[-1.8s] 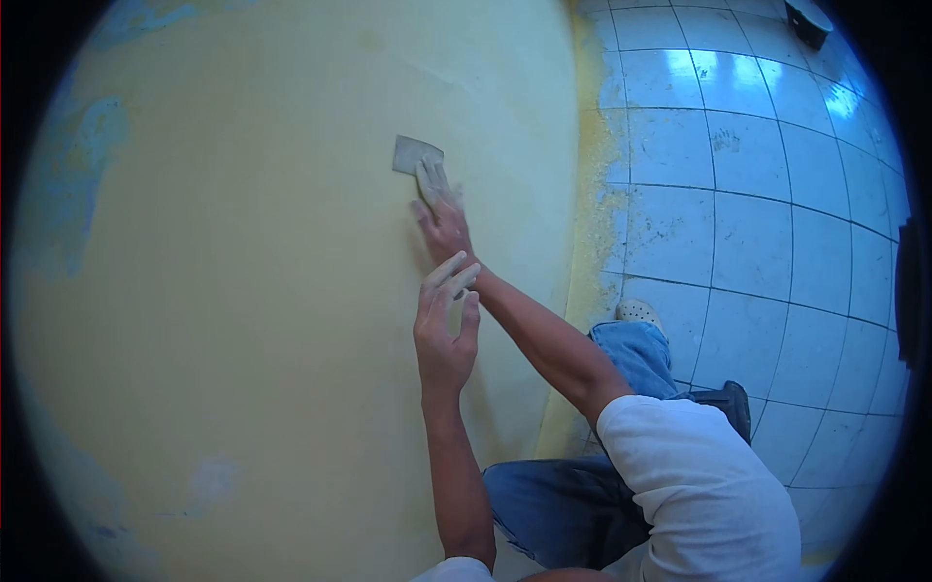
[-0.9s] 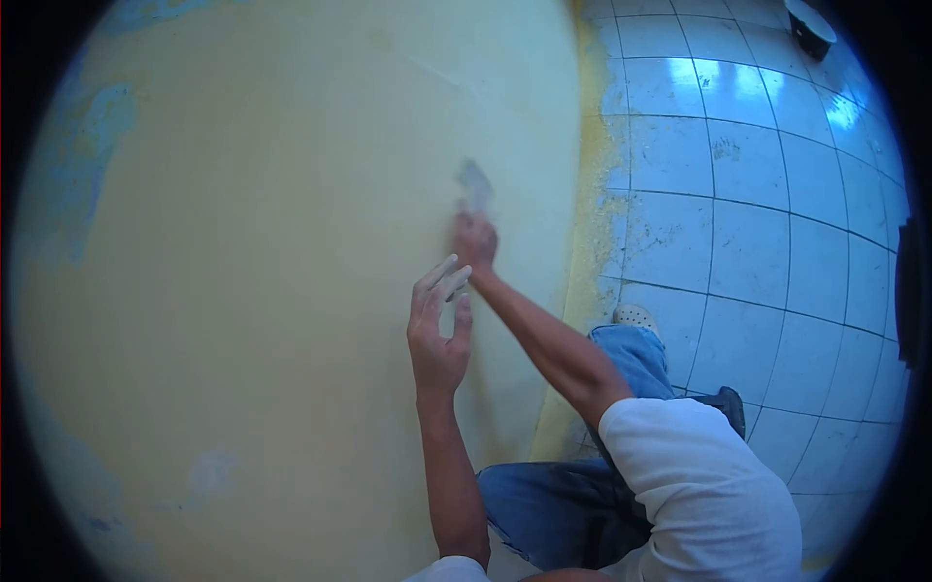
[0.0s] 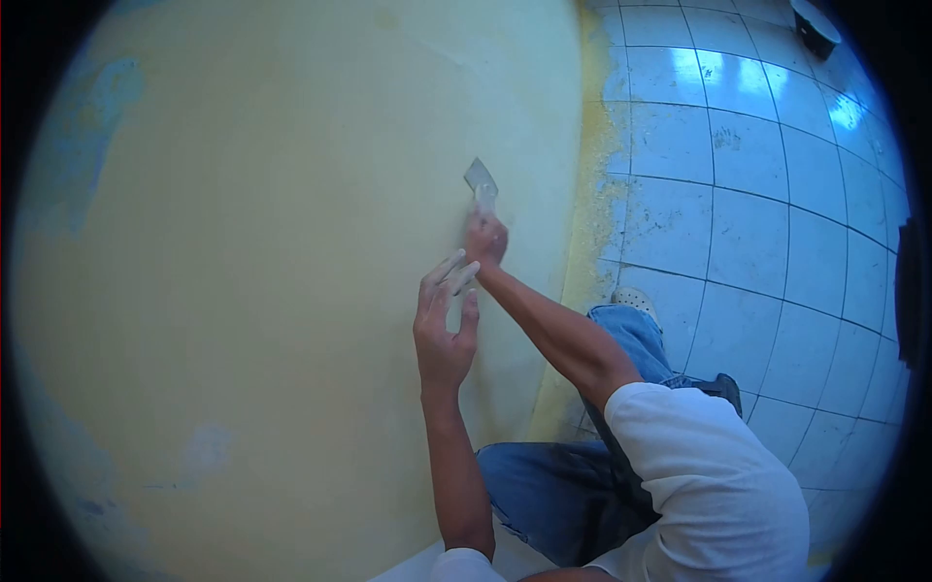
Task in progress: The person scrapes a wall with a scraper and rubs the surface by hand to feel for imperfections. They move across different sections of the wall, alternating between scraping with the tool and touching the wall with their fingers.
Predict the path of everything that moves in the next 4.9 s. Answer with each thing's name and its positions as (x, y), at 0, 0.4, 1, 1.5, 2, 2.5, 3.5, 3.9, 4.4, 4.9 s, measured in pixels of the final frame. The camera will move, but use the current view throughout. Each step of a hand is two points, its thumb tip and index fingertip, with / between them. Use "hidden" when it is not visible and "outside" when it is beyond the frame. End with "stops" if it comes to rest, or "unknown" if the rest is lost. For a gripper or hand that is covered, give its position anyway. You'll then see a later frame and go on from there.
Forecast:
small gray square scraper: (481, 180) (450, 167) (479, 178) (443, 168) (484, 191) (444, 199) (416, 201) (424, 212) (431, 191) (418, 255)
left hand: (471, 292)/(470, 268) (466, 288)/(467, 266) (474, 283)/(476, 261) (479, 285)/(481, 262) (445, 305)/(447, 286) (432, 309)/(435, 290) (434, 306)/(436, 288) (441, 301)/(449, 288) (426, 349)/(427, 329) (427, 375)/(416, 358)
right hand: (475, 205)/(470, 226) (457, 202)/(461, 219) (465, 204)/(466, 213) (448, 197)/(449, 177) (442, 213)/(474, 190) (419, 238)/(446, 195) (412, 249)/(431, 208) (407, 263)/(433, 214) (402, 254)/(427, 213) (401, 301)/(426, 252)

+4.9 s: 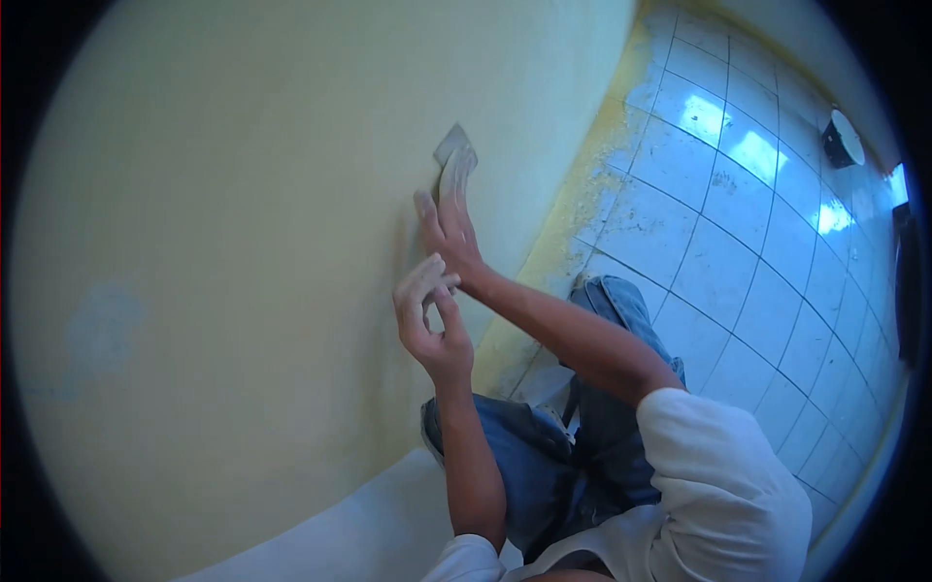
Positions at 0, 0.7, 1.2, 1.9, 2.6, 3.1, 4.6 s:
small gray square scraper: (456, 147) (475, 55) (475, 59) (436, 110) (440, 66) (356, 233) (387, 190)
left hand: (437, 283)/(428, 258) (427, 282)/(416, 257) (435, 267)/(425, 242) (440, 275)/(427, 249) (395, 368)/(374, 349) (383, 435)/(359, 419) (417, 359)/(400, 338)
right hand: (419, 190)/(460, 150) (448, 104)/(461, 89) (450, 114)/(467, 89) (412, 136)/(452, 99) (388, 106)/(428, 80) (371, 312)/(364, 230) (371, 247)/(390, 197)

